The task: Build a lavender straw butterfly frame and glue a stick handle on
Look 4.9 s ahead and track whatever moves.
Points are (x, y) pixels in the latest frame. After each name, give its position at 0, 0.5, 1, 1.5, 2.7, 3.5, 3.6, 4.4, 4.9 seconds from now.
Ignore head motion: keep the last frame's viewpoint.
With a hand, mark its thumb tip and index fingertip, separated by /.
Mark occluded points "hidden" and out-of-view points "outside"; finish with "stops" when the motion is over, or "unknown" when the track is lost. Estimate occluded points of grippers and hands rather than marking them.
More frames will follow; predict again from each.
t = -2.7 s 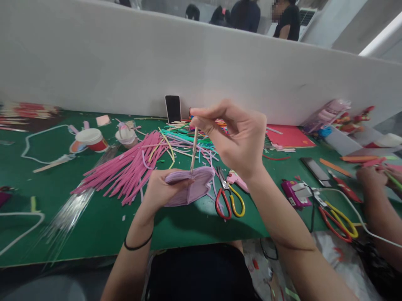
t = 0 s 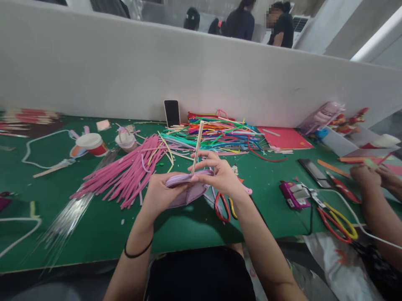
lavender butterfly frame with wooden stick handle: (188, 187) (191, 191) (190, 185) (193, 183) (201, 186) (202, 185) (203, 185) (206, 185) (207, 184)
left hand: (192, 184)/(192, 179) (192, 190)/(193, 187) (194, 183)/(194, 178) (195, 178)/(197, 173) (195, 178)/(193, 166) (197, 180)/(195, 176) stops
right hand: (189, 180)/(189, 173) (194, 191)/(192, 185) (198, 187)/(190, 171) (197, 173)/(197, 170) (199, 174)/(199, 174) (209, 175)/(205, 166) (209, 179)/(206, 167) (213, 177)/(211, 170) (210, 171)/(215, 173)

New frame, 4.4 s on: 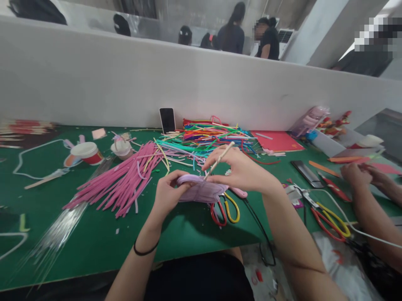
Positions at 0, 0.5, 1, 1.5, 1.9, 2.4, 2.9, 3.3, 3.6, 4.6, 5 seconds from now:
lavender butterfly frame with wooden stick handle: (201, 190) (201, 189) (201, 189) (201, 190) (201, 189) (202, 189) (202, 192) (205, 195) (208, 198) (211, 206) (208, 201)
left hand: (194, 183)/(191, 180) (193, 183)/(191, 180) (191, 185)/(191, 181) (192, 184)/(192, 180) (191, 185)/(192, 181) (196, 187)/(194, 187) (200, 194)/(199, 195) (206, 200)/(206, 200) (208, 201)/(210, 200) (218, 195)/(210, 188) (207, 188)/(205, 190)
right hand: (207, 181)/(205, 174) (203, 176)/(208, 177) (206, 179)/(206, 175) (206, 174)/(207, 173) (205, 172)/(208, 173) (206, 169)/(209, 172) (208, 171)/(209, 174) (212, 172)/(211, 175) (216, 172)/(210, 164) (220, 183)/(217, 179) (212, 178)/(210, 173)

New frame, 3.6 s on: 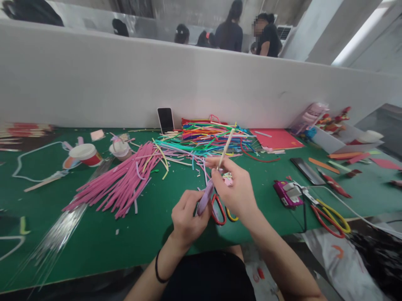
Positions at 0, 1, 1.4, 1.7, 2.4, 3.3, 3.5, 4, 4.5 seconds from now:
lavender butterfly frame with wooden stick handle: (206, 196) (209, 205) (205, 199) (197, 188) (203, 191) (198, 192) (198, 200) (197, 192) (200, 188)
left hand: (206, 199)/(208, 199) (216, 193)/(209, 187) (205, 187)/(202, 189) (198, 184)/(198, 187) (200, 177)/(199, 171) (199, 185)/(199, 183) (192, 179)/(195, 176) (193, 181)/(194, 164) (200, 186)/(201, 182)
right hand: (213, 171)/(207, 163) (218, 181)/(214, 178) (209, 176)/(207, 171) (206, 170)/(197, 168) (204, 171)/(199, 160) (202, 167)/(200, 170) (204, 168)/(202, 170) (206, 169)/(198, 171) (204, 167)/(202, 164)

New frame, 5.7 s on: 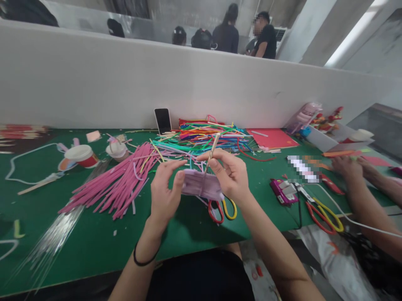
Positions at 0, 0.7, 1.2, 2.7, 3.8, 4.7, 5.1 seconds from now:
lavender butterfly frame with wooden stick handle: (201, 184) (197, 197) (199, 198) (201, 198) (185, 197) (184, 203) (193, 202)
scissors with red and yellow handles: (220, 205) (220, 205) (220, 205) (220, 205) (218, 196) (233, 188) (254, 172)
left hand: (180, 171)/(187, 165) (203, 176)/(207, 175) (207, 177)/(208, 177) (210, 177)/(207, 170) (191, 157)/(193, 157) (186, 151)/(191, 153) (200, 149)/(200, 150)
right hand: (209, 160)/(198, 160) (203, 159)/(199, 164) (207, 161)/(202, 165) (208, 154)/(207, 157) (223, 202)/(230, 198) (235, 206)/(232, 198) (255, 177)/(267, 177)

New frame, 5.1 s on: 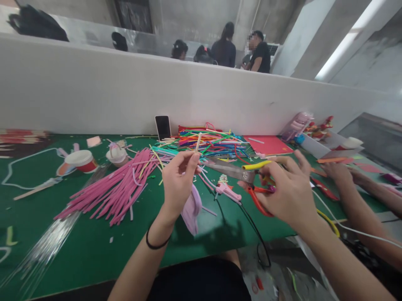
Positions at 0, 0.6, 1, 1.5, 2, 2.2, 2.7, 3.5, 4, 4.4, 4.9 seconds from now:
lavender butterfly frame with wooden stick handle: (192, 207) (197, 198) (199, 196) (195, 195) (195, 195) (195, 196) (197, 199) stops
scissors with red and yellow handles: (250, 177) (249, 162) (249, 153) (247, 161) (246, 154) (247, 153) (245, 149) (247, 148) (248, 147) (244, 150) (242, 151)
left hand: (199, 155)/(199, 156) (206, 159)/(205, 157) (206, 158)/(202, 156) (198, 157)/(195, 152) stops
right hand: (250, 182)/(262, 182) (249, 169)/(260, 163) (254, 153)/(255, 155) (253, 161)/(259, 163) (252, 157)/(257, 159) (257, 147)/(261, 158) (262, 135)/(267, 150) (267, 132)/(278, 150) (269, 126)/(274, 148) (260, 137)/(266, 144) (256, 140)/(252, 140)

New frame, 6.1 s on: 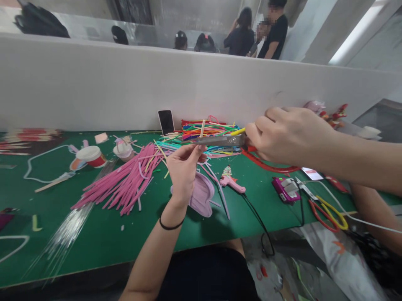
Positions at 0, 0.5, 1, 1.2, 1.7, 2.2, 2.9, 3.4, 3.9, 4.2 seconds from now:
lavender butterfly frame with wooden stick handle: (200, 194) (199, 191) (191, 197) (193, 196) (198, 192) (195, 196) (186, 205) (182, 205) (180, 194) (179, 194)
scissors with red and yellow handles: (242, 140) (241, 145) (235, 186) (222, 199) stops
left hand: (203, 143)/(203, 147) (202, 144)/(200, 146) (192, 148)/(193, 148) (196, 152)/(194, 153) (201, 159)/(198, 157) (195, 161)/(192, 156) (192, 160)/(191, 158) (190, 162)/(191, 159) (187, 163)/(185, 157) (183, 162)/(182, 157)
right hand: (257, 131)/(260, 141) (244, 146)/(253, 138) (235, 188)/(240, 188) (222, 206)/(225, 201) (203, 153)/(207, 154) (197, 148)/(193, 150) (190, 142)/(192, 149) (187, 142)/(186, 148) (175, 139)/(176, 151) (175, 140)/(175, 150)

